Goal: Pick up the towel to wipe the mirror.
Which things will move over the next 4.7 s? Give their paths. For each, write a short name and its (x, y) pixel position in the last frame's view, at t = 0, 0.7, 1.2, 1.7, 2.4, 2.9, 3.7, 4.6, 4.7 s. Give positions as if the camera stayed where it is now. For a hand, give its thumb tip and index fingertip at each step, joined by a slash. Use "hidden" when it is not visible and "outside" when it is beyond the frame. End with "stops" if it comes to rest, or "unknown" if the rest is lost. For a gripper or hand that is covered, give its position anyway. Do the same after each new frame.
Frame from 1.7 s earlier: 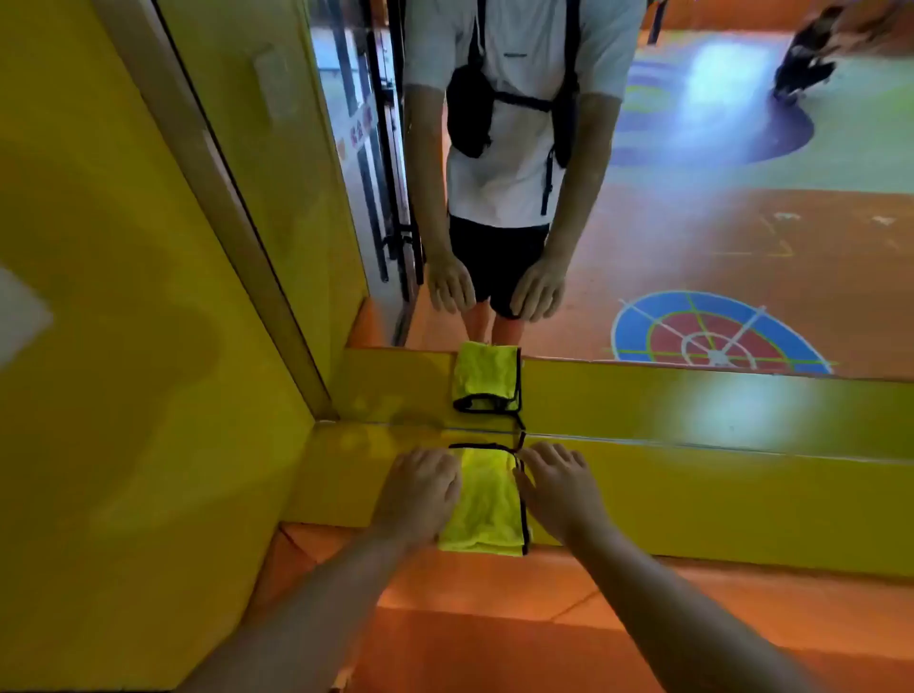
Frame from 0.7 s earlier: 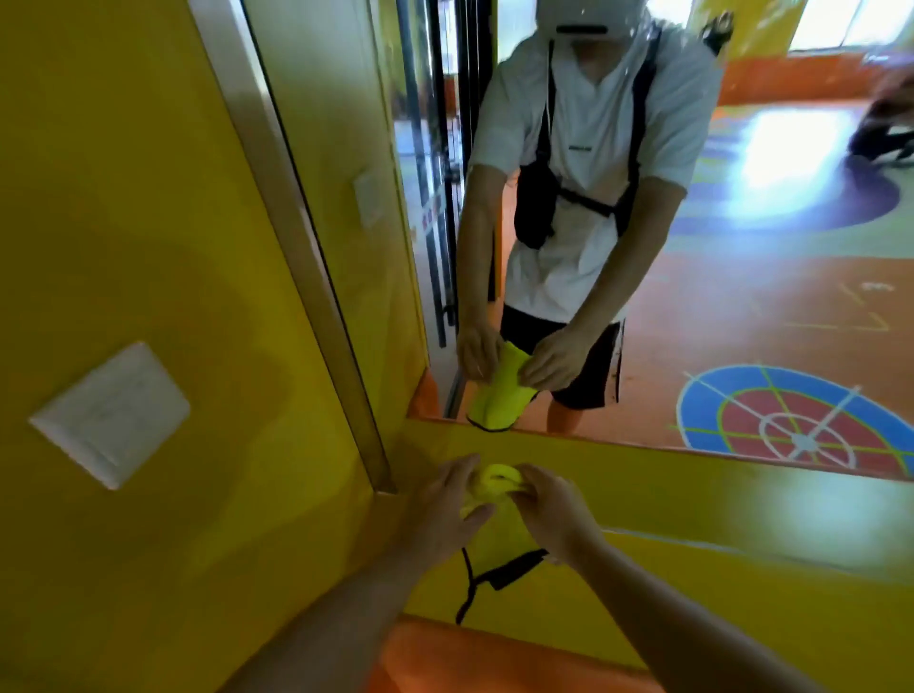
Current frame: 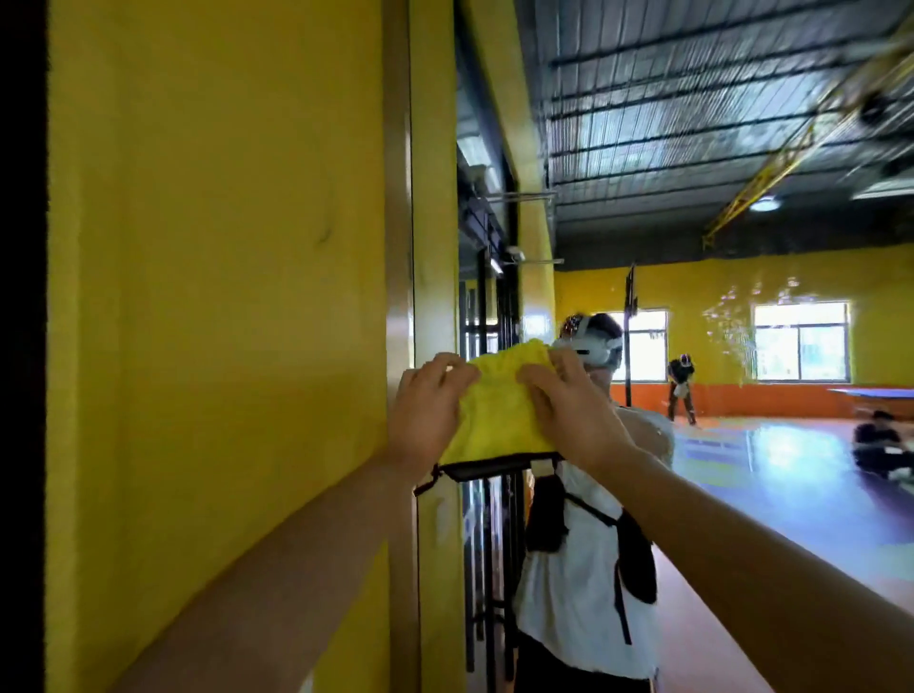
yellow towel with black trim: (498, 410) (471, 201) (467, 202) (454, 238) (455, 368) (453, 378) (461, 562) outside outside
left hand: (445, 398)/(471, 374) (439, 204)/(457, 171) (455, 200)/(446, 178) (445, 242)/(439, 213) (449, 385)/(442, 352) (443, 381)/(437, 355) (454, 574)/(444, 543) outside outside
right hand: (532, 395)/(518, 376) (494, 182)/(506, 168) (484, 189)/(492, 150) (455, 243)/(460, 212) (459, 384)/(468, 352) (452, 373)/(464, 349) (464, 578)/(465, 548) outside outside

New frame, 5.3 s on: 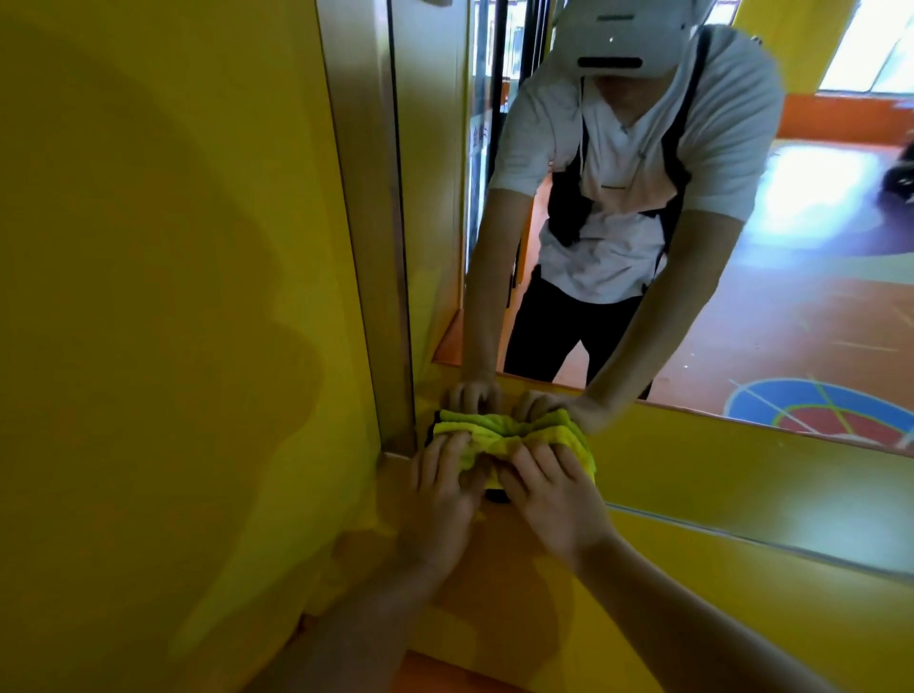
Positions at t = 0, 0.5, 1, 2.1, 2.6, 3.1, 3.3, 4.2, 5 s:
yellow towel with black trim: (507, 454) (542, 317) outside hidden hidden hidden hidden (834, 45) (626, 481)
left hand: (485, 464)/(469, 442) (489, 348)/(510, 315) outside unknown
right hand: (516, 467)/(510, 457) (557, 331)/(549, 322) outside unknown

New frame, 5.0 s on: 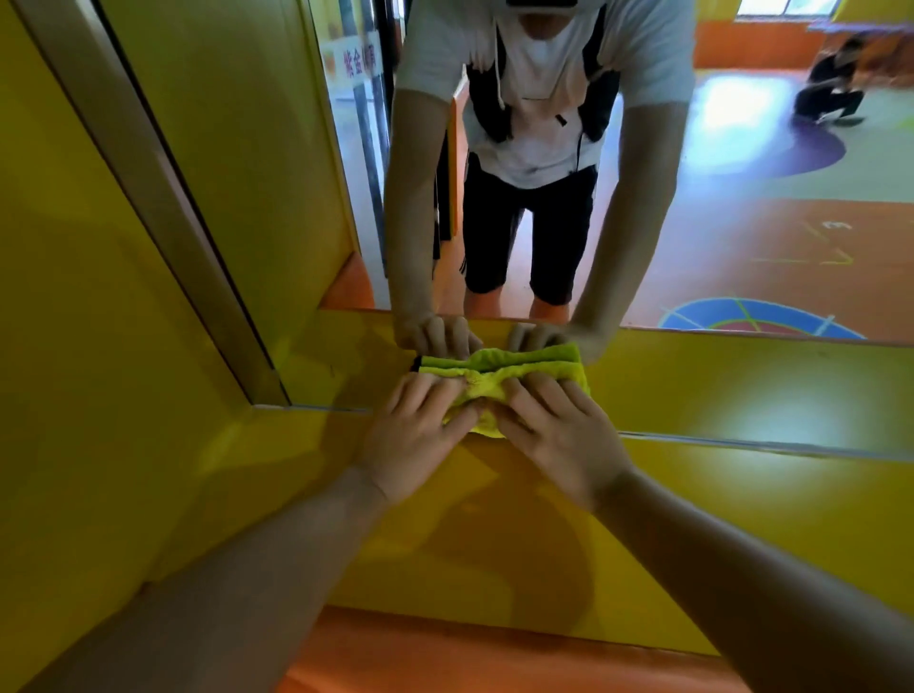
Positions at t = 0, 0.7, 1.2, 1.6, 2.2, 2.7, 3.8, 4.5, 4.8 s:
yellow towel with black trim: (493, 394) (569, 410) (646, 164) hidden hidden hidden hidden hidden outside
left hand: (462, 405)/(472, 397) (547, 409)/(547, 410) (572, 191)/(612, 162) outside unknown
right hand: (513, 412)/(501, 399) (599, 423)/(580, 412) (707, 175)/(665, 183) unknown

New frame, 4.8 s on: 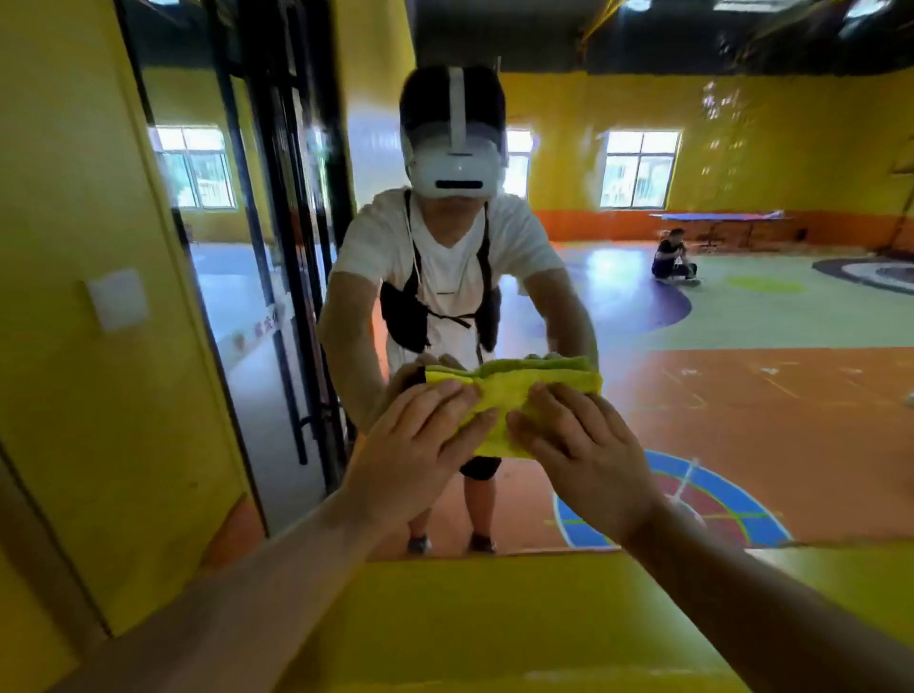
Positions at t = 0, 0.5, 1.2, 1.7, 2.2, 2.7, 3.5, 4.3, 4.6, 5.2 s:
yellow towel with black trim: (507, 410) (493, 591) (487, 679) (543, 676) (571, 539) (639, 250) outside outside outside outside
left hand: (467, 428)/(486, 398) (463, 602)/(477, 583) (471, 682)/(467, 685) (526, 677)/(523, 684) (531, 559)/(549, 543) (597, 244)/(615, 244) outside outside outside outside
right hand: (541, 432)/(517, 415) (511, 605)/(498, 588) (502, 687)/(495, 684) (563, 683)/(551, 680) (598, 553)/(580, 550) (670, 293)/(650, 276) outside outside outside outside

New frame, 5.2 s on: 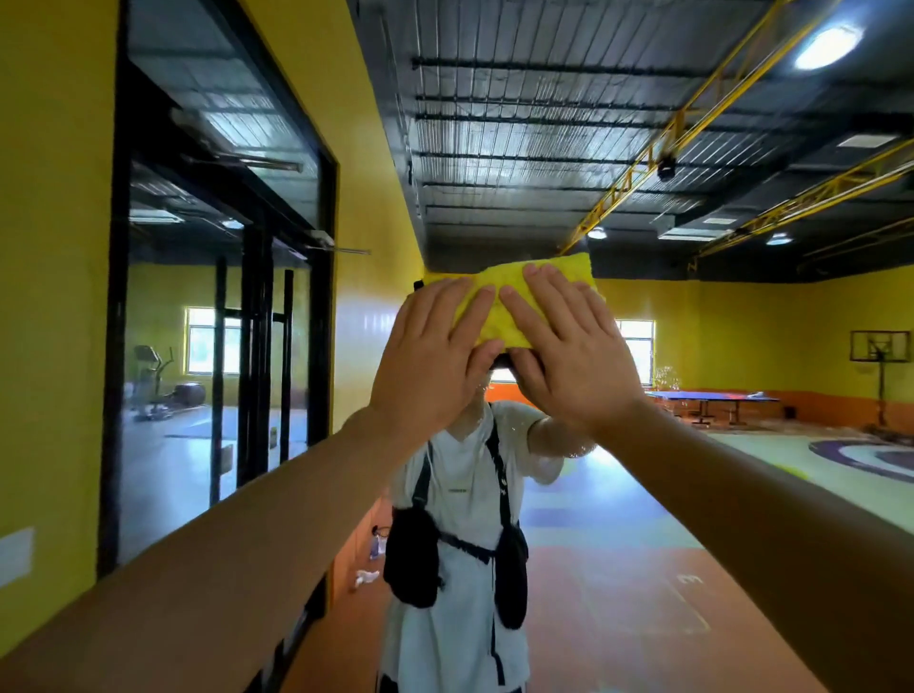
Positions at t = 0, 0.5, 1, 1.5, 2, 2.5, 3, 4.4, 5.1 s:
yellow towel with black trim: (503, 310) (508, 478) (496, 686) outside outside outside outside (614, 242) (691, 193)
left hand: (493, 333)/(476, 289) (479, 507)/(480, 451) outside/(471, 668) outside outside outside outside (561, 260)/(607, 230) (651, 225)/(670, 171)
right hand: (516, 335)/(515, 283) (518, 514)/(519, 456) outside/(508, 673) outside outside outside outside (661, 276)/(626, 240) (738, 238)/(707, 188)

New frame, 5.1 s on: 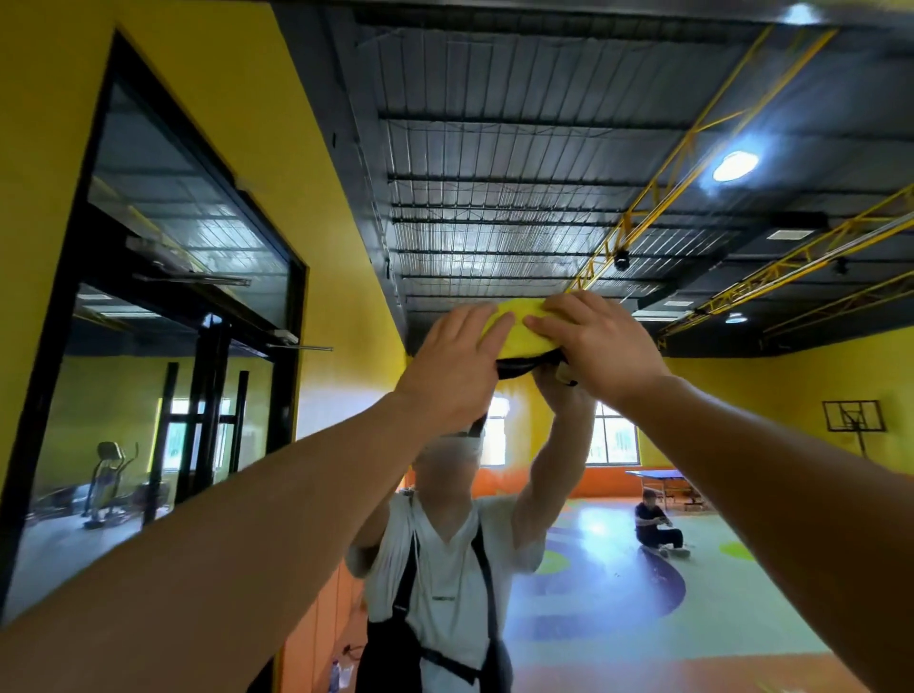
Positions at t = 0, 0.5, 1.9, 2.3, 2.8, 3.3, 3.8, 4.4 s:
yellow towel with black trim: (520, 334) (529, 345) outside outside outside outside outside outside
left hand: (486, 364)/(500, 316) (521, 348)/(506, 322) outside outside outside outside outside outside
right hand: (566, 372)/(536, 329) (545, 343)/(555, 342) outside outside outside outside outside outside

